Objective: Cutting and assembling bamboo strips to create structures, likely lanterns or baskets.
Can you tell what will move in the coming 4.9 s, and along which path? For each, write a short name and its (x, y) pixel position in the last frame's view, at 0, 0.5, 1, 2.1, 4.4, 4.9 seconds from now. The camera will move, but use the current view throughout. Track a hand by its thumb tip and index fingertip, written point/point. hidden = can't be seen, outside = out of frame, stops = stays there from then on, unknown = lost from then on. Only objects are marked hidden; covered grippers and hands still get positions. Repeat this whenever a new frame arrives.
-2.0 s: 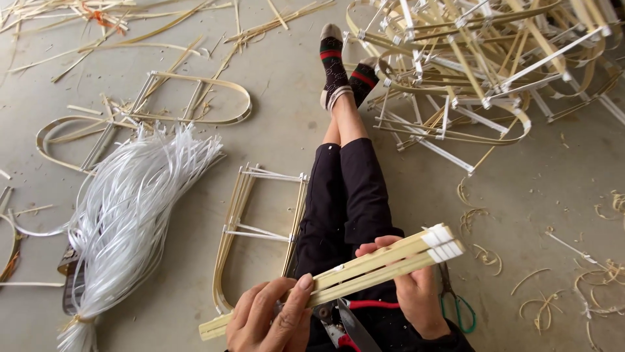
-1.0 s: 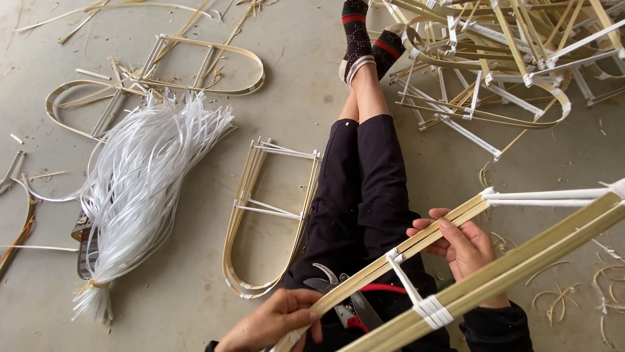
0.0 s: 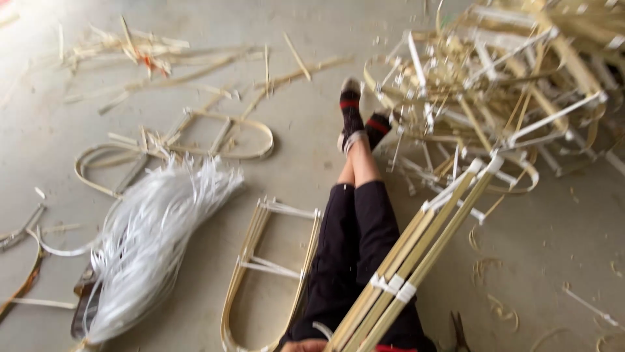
U-shaped bamboo frame with white crossbars: hidden hidden (392, 303) (311, 245) (464, 285) (505, 168)
red-handled pruning shears: outside outside outside (347, 333) hidden (389, 323)

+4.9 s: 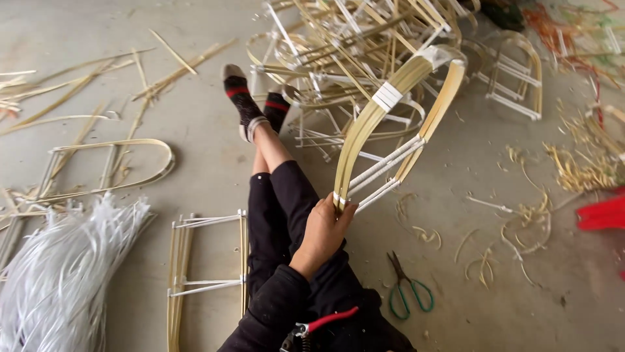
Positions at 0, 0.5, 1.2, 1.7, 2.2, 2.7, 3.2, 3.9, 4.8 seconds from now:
U-shaped bamboo frame with white crossbars: (391, 137) (387, 170) (383, 190) (394, 192) (404, 198) (409, 196) (410, 198) (413, 201) (371, 179)
dark-bladed knife with wooden handle: hidden hidden (380, 230) (385, 229) (413, 259) (430, 184) (417, 190) (364, 220) (363, 285)
left hand: (355, 206)/(344, 208) (355, 217)/(349, 215) (349, 224)/(346, 222) (350, 229)/(347, 222) (358, 231)/(351, 224) (359, 232)/(352, 224) (360, 234)/(352, 226) (359, 235)/(354, 229) (370, 244)/(358, 251)

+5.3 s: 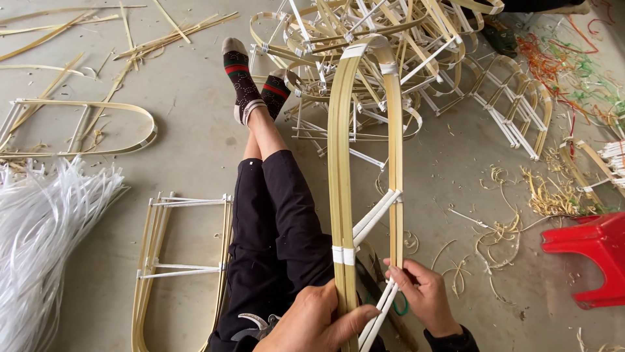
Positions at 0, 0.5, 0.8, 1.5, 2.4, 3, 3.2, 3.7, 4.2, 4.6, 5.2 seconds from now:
U-shaped bamboo frame with white crossbars: (368, 200) (351, 176) outside hidden hidden hidden hidden hidden hidden hidden hidden
U-shaped bamboo frame with white crossbars: (182, 272) (182, 272) (182, 272) (183, 238) (269, 266) (248, 285) (249, 295) outside (199, 345) (232, 339) (229, 345)
left hand: (371, 314)/(349, 306) (296, 299)/(299, 274) (215, 286)/(216, 276) (174, 302)/(173, 293) (191, 337)/(192, 306) (135, 307)/(167, 274) (134, 305)/(171, 276) (182, 276)/(183, 248) (194, 277)/(199, 259) (208, 271)/(207, 252) (167, 306)/(166, 262)
right hand: (395, 270)/(389, 261) (375, 261)/(368, 257) (439, 116)/(430, 113) (329, 245)/(319, 236) (318, 250)/(306, 245) (317, 298)/(313, 290) (306, 325)/(305, 322) unknown

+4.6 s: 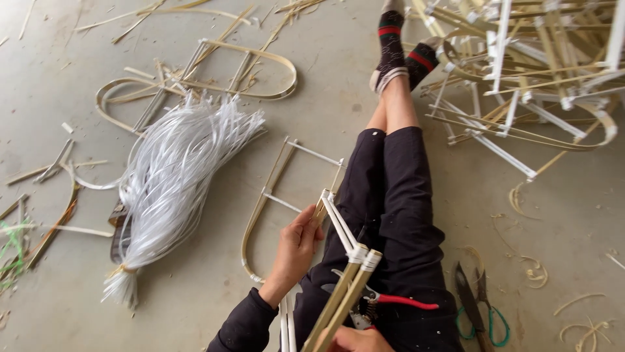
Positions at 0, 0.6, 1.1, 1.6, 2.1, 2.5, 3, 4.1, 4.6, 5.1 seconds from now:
U-shaped bamboo frame with white crossbars: (322, 288) (324, 293) (365, 315) (369, 318) (354, 326) (354, 322) (370, 333) (353, 270) (556, 257) (533, 214)
red-handled pruning shears: (369, 300) (369, 300) (369, 300) (384, 314) (497, 290) (405, 305) (397, 318) (395, 297) stops
left hand: (316, 222)/(318, 205) (288, 243)/(295, 205) (349, 302)/(363, 278) (365, 291)/(378, 280) (350, 296)/(363, 296) (350, 293)/(361, 297) (366, 312)/(382, 304) (360, 183)/(365, 169) (471, 222)/(476, 205) (452, 222)/(444, 215)
right hand: outside/(315, 344) (359, 292)/(350, 286) (354, 295)/(342, 296) (372, 337)/(379, 289) (458, 287)/(483, 252) (418, 328)/(407, 273) (405, 330)/(397, 281) unknown

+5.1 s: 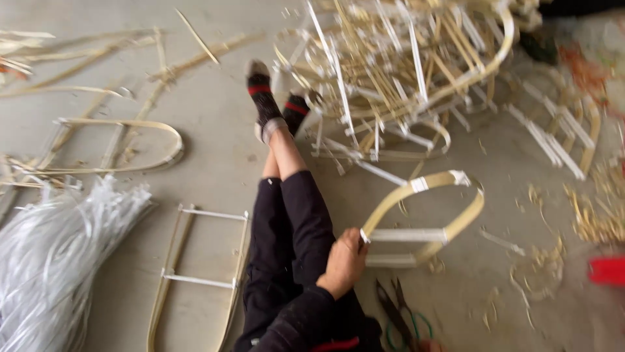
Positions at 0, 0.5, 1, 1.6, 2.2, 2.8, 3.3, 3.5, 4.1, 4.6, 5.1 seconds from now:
U-shaped bamboo frame with white crossbars: (420, 220) (412, 215) (407, 220) (411, 220) (420, 221) (425, 222) (420, 215) (423, 219) (361, 193) (344, 187) (334, 192)
dark-bladed knife with wooden handle: (398, 323) (411, 317) (372, 274) (370, 267) (423, 273) (452, 230) (371, 244) (393, 247) (393, 322) (467, 296) (377, 255)
left hand: (366, 244)/(358, 240) (359, 244)/(354, 234) (366, 244)/(357, 232) (363, 244)/(357, 233) (364, 246)/(359, 239) (364, 246)/(359, 237) (362, 247)/(359, 237) (362, 245)/(358, 239) (358, 231)/(354, 231) (355, 228)/(355, 231) (349, 225)/(351, 227)
right hand: (414, 346)/(413, 336) outside/(414, 344) (373, 292)/(372, 285) (371, 283)/(371, 275) (426, 297)/(428, 288) (452, 256)/(453, 246) (394, 277)/(387, 274) (398, 287)/(391, 275) (406, 349)/(411, 340) (470, 323)/(474, 311) (381, 267)/(384, 255)

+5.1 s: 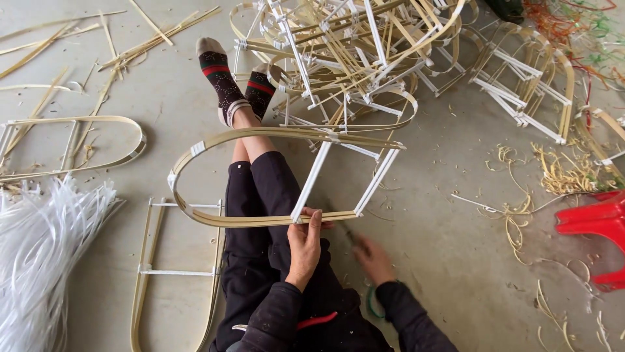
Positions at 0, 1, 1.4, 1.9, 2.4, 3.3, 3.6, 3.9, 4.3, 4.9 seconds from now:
U-shaped bamboo frame with white crossbars: (298, 179) (313, 185) (359, 195) (354, 217) (363, 183) hidden hidden hidden hidden hidden
U-shaped bamboo frame with white crossbars: (179, 273) (179, 273) (179, 273) (179, 273) (179, 273) (153, 259) (251, 269) (301, 285) (281, 277) (289, 301)
dark-bladed knife with wooden handle: (352, 238) (469, 280) (402, 274) (402, 274) (402, 274) (402, 274) (402, 274) (402, 274) (402, 274) hidden
left hand: (317, 212)/(319, 214) (321, 213)/(324, 213) (327, 225)/(333, 227) (329, 228)/(336, 215) (297, 252)/(293, 221) (154, 330)/(155, 317) outside outside outside (223, 343)/(241, 324)
right hand: (358, 248)/(361, 235) (471, 300)/(478, 297) (477, 254)/(466, 232) (422, 261)/(412, 260) (429, 265)/(422, 243) (310, 268)/(300, 250) (301, 249)/(294, 224) (314, 240)/(304, 233) (328, 238)/(317, 227) (344, 304)/(331, 295)

